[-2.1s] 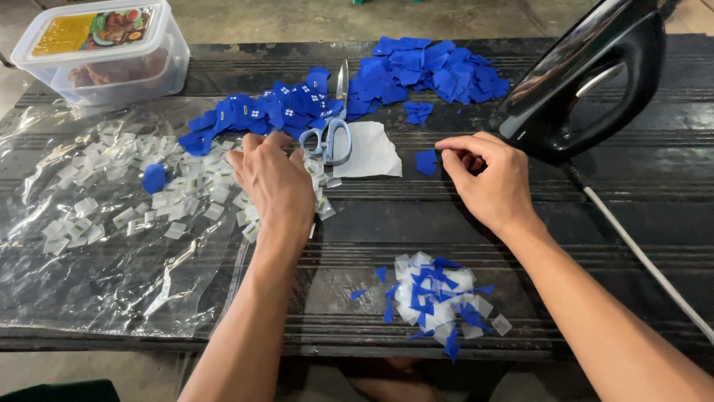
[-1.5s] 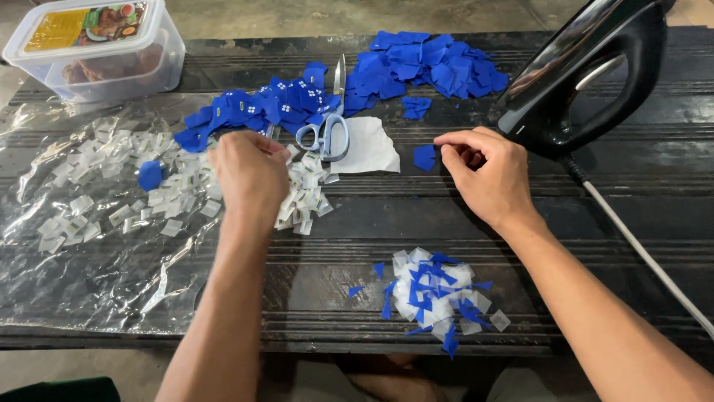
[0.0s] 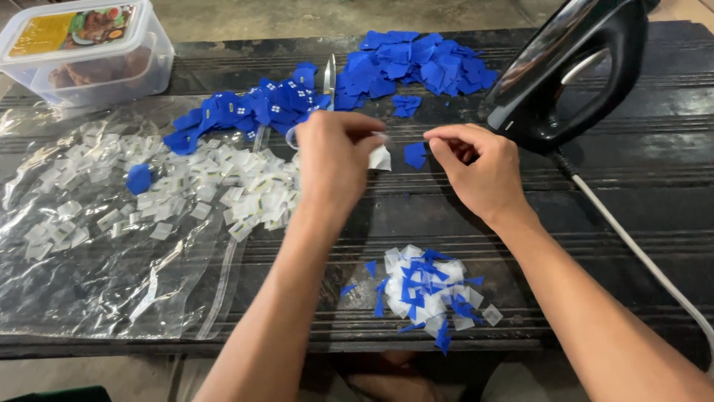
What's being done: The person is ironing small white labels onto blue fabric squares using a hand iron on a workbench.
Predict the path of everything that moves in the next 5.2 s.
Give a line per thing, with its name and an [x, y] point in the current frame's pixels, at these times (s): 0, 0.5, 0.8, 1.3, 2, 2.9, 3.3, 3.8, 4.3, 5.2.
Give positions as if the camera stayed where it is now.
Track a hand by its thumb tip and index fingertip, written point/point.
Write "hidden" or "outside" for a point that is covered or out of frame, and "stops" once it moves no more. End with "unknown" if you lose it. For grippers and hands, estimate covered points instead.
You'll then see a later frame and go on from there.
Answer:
white pressing paper: [379, 157] [379, 157] [379, 157] [379, 157] [379, 157] [379, 157] [379, 157] [379, 157] [379, 157] [377, 113]
small translucent white label: [380, 136] [430, 140] [433, 135] [430, 136] [421, 147] [418, 150] stops
left hand: [381, 144]/[387, 127] [424, 146]/[430, 136] [428, 144]/[434, 132] [424, 141]/[428, 130] [411, 141]/[415, 118] [411, 157]/[408, 152] [411, 156]/[405, 151] [410, 156]/[405, 152] [410, 153]/[405, 150] [388, 135]/[386, 110]
right hand: [433, 141]/[429, 139] [429, 140]/[431, 133] [432, 140]/[435, 133] [421, 153]/[425, 143] [417, 155]/[418, 134] [418, 156]/[418, 139] [419, 156]/[417, 138] [419, 153]/[419, 135] [430, 149]/[426, 136] [437, 136]/[429, 133]

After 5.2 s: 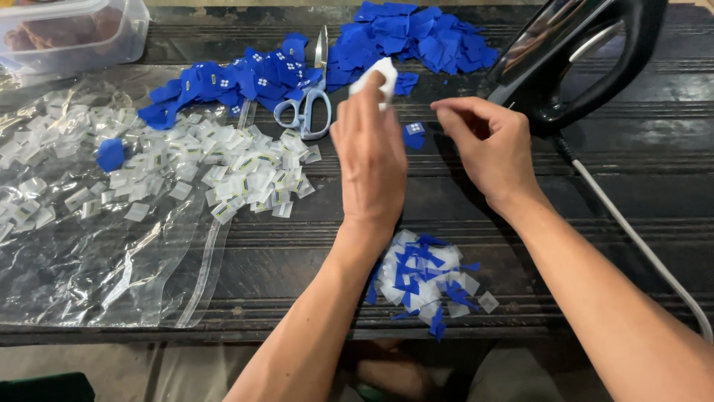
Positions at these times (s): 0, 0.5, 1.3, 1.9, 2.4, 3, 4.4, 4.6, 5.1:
black clothes iron: [577, 56] [577, 56] [577, 56] [577, 56] [577, 56] [584, 31] [536, 136] stops
white pressing paper: [376, 83] [422, 97] [423, 134] [419, 134] [429, 135] [430, 134] [417, 136] stops
left hand: [387, 108]/[386, 80] [465, 142]/[461, 104] [426, 150]/[402, 127] [420, 151]/[403, 124] [423, 151]/[404, 125] [426, 157]/[404, 120] [428, 162]/[403, 119] stops
right hand: [440, 111]/[430, 108] [457, 113]/[452, 101] [443, 119]/[445, 105] [432, 135]/[436, 122] [609, 41]/[636, 58] [627, 15]/[634, 49] [487, 106]/[553, 99] stops

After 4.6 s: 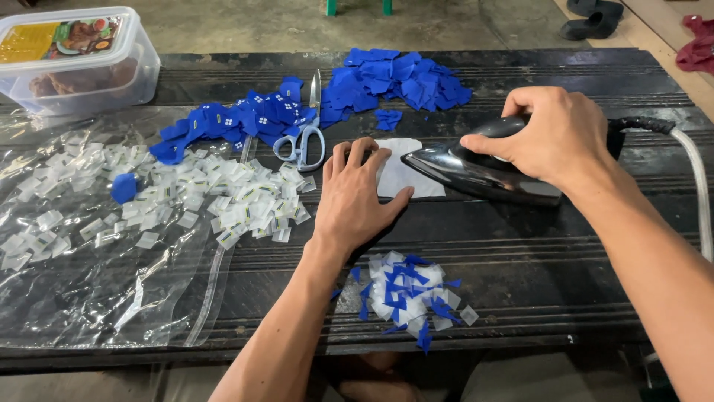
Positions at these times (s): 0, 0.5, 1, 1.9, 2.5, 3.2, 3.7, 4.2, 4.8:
black clothes iron: [504, 165] [501, 165] [529, 113] [536, 95] stops
white pressing paper: [402, 171] [402, 171] [408, 170] [412, 167] [411, 151] [407, 150] [407, 150] stops
left hand: [411, 190]/[387, 154] [411, 190]/[387, 154] [416, 189]/[387, 155] [420, 193]/[407, 181] [397, 160]/[390, 162] [390, 155]/[384, 157] [390, 153]/[383, 156] [383, 145]/[377, 149] [389, 130]/[382, 133]
right hand: [462, 137]/[518, 135] [457, 139]/[515, 136] [525, 56]/[564, 77] [617, 98]/[616, 125] [430, 175]/[433, 174] [414, 187]/[410, 179] stops

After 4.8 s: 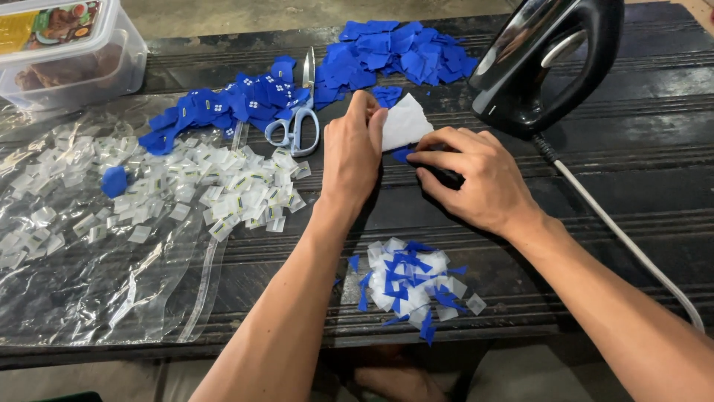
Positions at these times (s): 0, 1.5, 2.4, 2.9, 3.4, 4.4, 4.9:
white pressing paper: [404, 123] [331, 121] stops
blue fabric square: [402, 153] [400, 152] [399, 150] [404, 153] [407, 140] [396, 141] [395, 140]
small translucent white label: hidden [400, 145] [402, 145] [404, 144] [410, 136] [418, 147] [413, 245]
left hand: [385, 108]/[377, 112] [369, 145]/[351, 155] [402, 163]/[387, 147] [403, 151]/[396, 140] [393, 140]/[384, 124] [381, 137]/[370, 123] [380, 137]/[367, 125]
right hand: [413, 170]/[411, 161] [420, 158]/[406, 152] [405, 146]/[411, 136] [407, 150]/[407, 139] [405, 153]/[414, 143] [422, 139]/[418, 142] [415, 247]/[413, 237]

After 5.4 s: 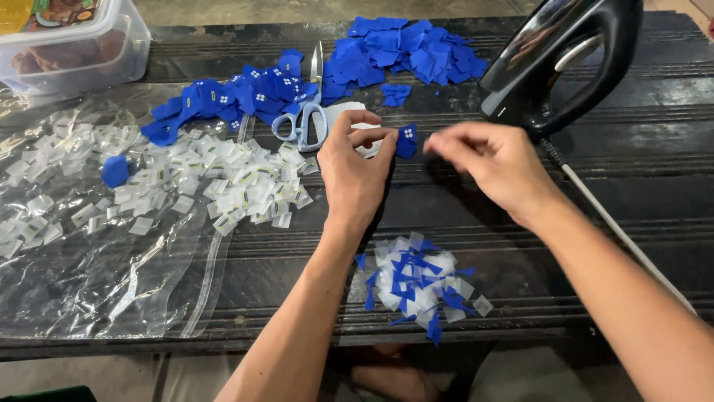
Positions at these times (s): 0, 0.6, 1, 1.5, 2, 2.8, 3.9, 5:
blue fabric square: [406, 141] [417, 143] [415, 142] [392, 121] hidden hidden hidden hidden
blue fabric square: hidden hidden hidden hidden hidden hidden [405, 81] [409, 147]
left hand: [391, 136]/[380, 124] [407, 141]/[394, 123] [404, 139]/[394, 122] [388, 119]/[378, 115] [267, 88]/[266, 85] [393, 142]/[393, 135] [391, 136]/[391, 137] [376, 149]/[382, 136]
right hand: [433, 141]/[428, 144] [422, 137]/[420, 141] [429, 135]/[425, 138] [435, 135]/[429, 142] [434, 140]/[428, 145] [411, 119]/[412, 117] [423, 83]/[424, 89] [409, 154]/[409, 142]

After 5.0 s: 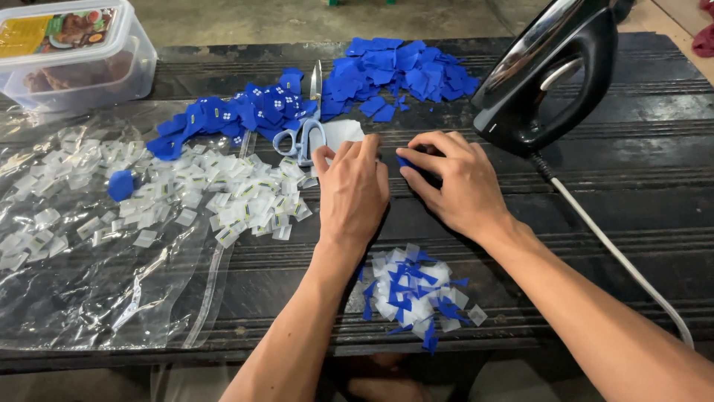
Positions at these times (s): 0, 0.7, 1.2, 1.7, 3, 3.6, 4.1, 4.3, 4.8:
left hand: [371, 164]/[378, 152] [362, 164]/[367, 148] [361, 162]/[367, 144] [266, 154]/[274, 142] [237, 150]/[252, 139] [252, 181]/[265, 163] [236, 153]/[255, 138] [239, 173]/[246, 154] [232, 218]/[233, 195]
right hand: [404, 169]/[403, 157] [418, 159]/[412, 147] [409, 164]/[405, 150] stops

